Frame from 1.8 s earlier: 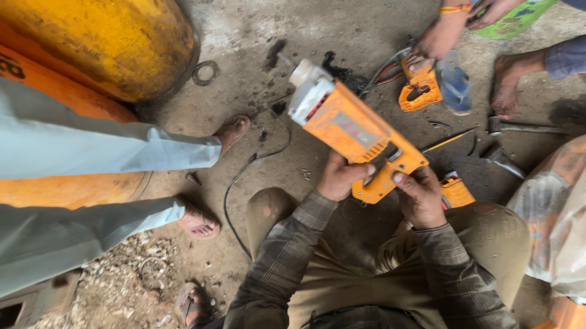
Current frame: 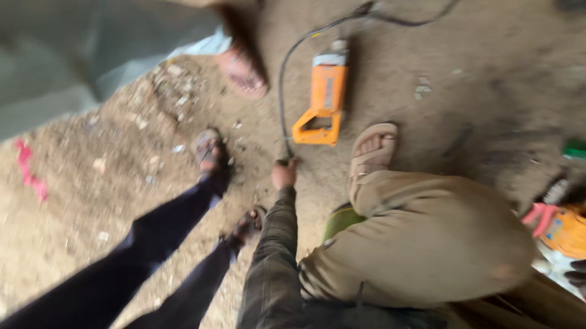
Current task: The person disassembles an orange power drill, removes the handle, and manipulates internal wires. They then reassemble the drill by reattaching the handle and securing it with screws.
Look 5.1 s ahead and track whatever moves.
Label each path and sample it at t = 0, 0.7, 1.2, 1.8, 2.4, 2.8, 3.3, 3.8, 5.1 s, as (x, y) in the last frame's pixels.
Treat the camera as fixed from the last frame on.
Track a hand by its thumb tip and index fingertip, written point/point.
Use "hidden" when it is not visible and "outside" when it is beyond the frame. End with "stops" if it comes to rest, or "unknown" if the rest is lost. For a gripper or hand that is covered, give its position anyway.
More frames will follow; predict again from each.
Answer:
black power cable with bare wire ends: (288, 57) outside hidden hidden hidden hidden hidden hidden hidden
left hand: (295, 157)/(287, 160) (262, 13)/outside unknown
right hand: (550, 258)/(564, 249) (575, 232)/outside unknown

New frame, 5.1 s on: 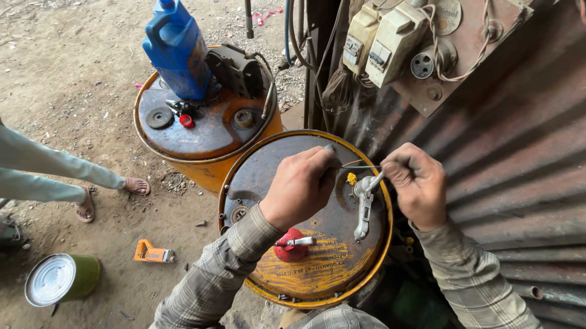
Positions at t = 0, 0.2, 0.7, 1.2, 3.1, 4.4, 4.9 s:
black power cable with bare wire ends: (353, 166) (366, 126) (389, 82) (387, 70) outside stops
left hand: (331, 171)/(332, 167) (349, 135)/(350, 131) (372, 90)/(380, 83) (371, 83)/(374, 75) (167, 230)/(157, 223) outside outside
right hand: (383, 159)/(386, 161) (435, 174)/(429, 172) (410, 264)/(409, 265) (418, 263)/(417, 264) (347, 204)/(351, 200) (132, 250)/(148, 227) (34, 296)/(41, 291)

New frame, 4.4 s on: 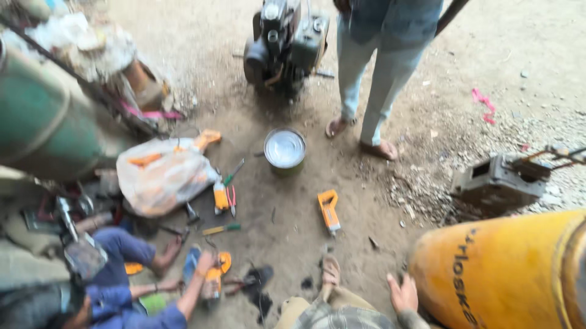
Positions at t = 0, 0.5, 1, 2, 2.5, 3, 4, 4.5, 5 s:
orange handleless drill body with blue label: (221, 196) (221, 196) (221, 196) (221, 196) (221, 196) (221, 203) (220, 183) (220, 185) (221, 190)
left hand: (236, 264)/(228, 255) (258, 290)/(255, 291) (242, 230)/(240, 237) (234, 176)/(225, 184) (244, 170)/(237, 177) (248, 159)/(244, 162) (226, 174)/(218, 190) (226, 174)/(216, 190) (221, 183)/(215, 196)
right hand: (384, 267)/(405, 262) (303, 190)/(304, 187) (247, 123)/(249, 123) (219, 185)/(217, 190) (206, 174)/(196, 183) (228, 197)/(216, 199) (234, 174)/(223, 189) (232, 176)/(220, 189) (227, 177)/(220, 190)

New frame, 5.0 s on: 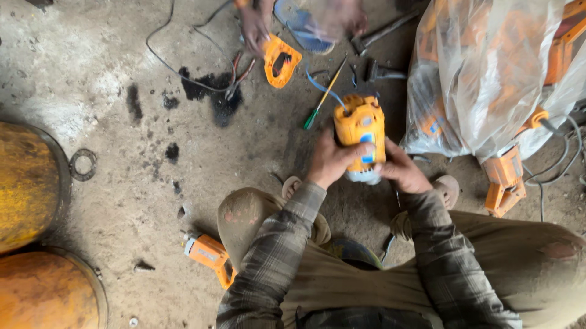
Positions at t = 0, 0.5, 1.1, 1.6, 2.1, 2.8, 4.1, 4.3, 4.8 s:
orange handleless drill body with blue label: (360, 137) (346, 133) (358, 134) (377, 141) (375, 147) (365, 140) (349, 140) (348, 142) (342, 144)
left hand: (369, 146)/(355, 117) (336, 124)/(334, 109) (367, 139)/(350, 116) (388, 171)/(356, 121) (385, 176)/(361, 124) (377, 170)/(357, 123) (348, 144)/(332, 113) (340, 140)/(328, 110) (328, 137)/(331, 119)
right hand: (375, 167)/(367, 136) (397, 153)/(364, 135) (391, 155)/(373, 132) (386, 171)/(378, 133) (382, 175)/(377, 137) (380, 174)/(374, 129) (394, 148)/(357, 144) (390, 150)/(347, 148) (389, 148)/(341, 154)

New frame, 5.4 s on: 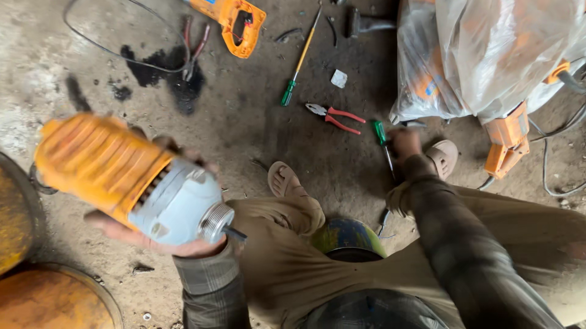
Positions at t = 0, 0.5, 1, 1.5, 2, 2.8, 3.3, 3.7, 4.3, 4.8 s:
orange handleless drill body with blue label: (128, 180) (189, 149) (207, 136) (216, 137) (223, 134) (225, 128) stops
green-handled screwdriver with steel shaft: (385, 146) (357, 149) (357, 168) (359, 183) (365, 184) (361, 181) (360, 181) (356, 189) stops
left hand: (100, 210)/(143, 138) (158, 165)/(171, 130) (182, 150)/(197, 112) (205, 161)/(210, 114) (209, 159)/(213, 113) (213, 157)/(219, 110) (213, 149)/(222, 108) (212, 156)/(222, 111) stops
right hand: (387, 124)/(385, 127) (353, 135)/(357, 130) (382, 228)/(369, 203) (384, 240)/(364, 215) (391, 236)/(368, 216) (387, 227)/(363, 213) (383, 228)/(363, 211) (381, 234)/(359, 221) stops

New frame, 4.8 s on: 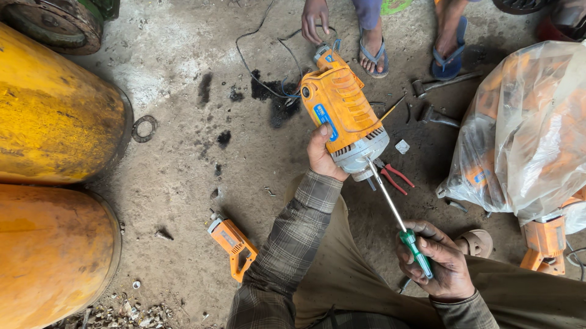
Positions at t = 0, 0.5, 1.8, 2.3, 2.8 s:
orange handleless drill body with blue label: (343, 118) (344, 118) (353, 127) (354, 124) (351, 116)
green-handled screwdriver with steel shaft: (399, 220) (403, 227) (426, 204) (415, 214) (417, 227)
left hand: (323, 129)/(342, 108) (325, 130)/(343, 110) (330, 117)/(350, 108) (338, 120)/(354, 109) (345, 132)/(352, 111)
right hand: (425, 242)/(407, 226) (430, 249)/(405, 235) (430, 231)/(438, 210) (433, 243)/(427, 221) (443, 245)/(418, 230)

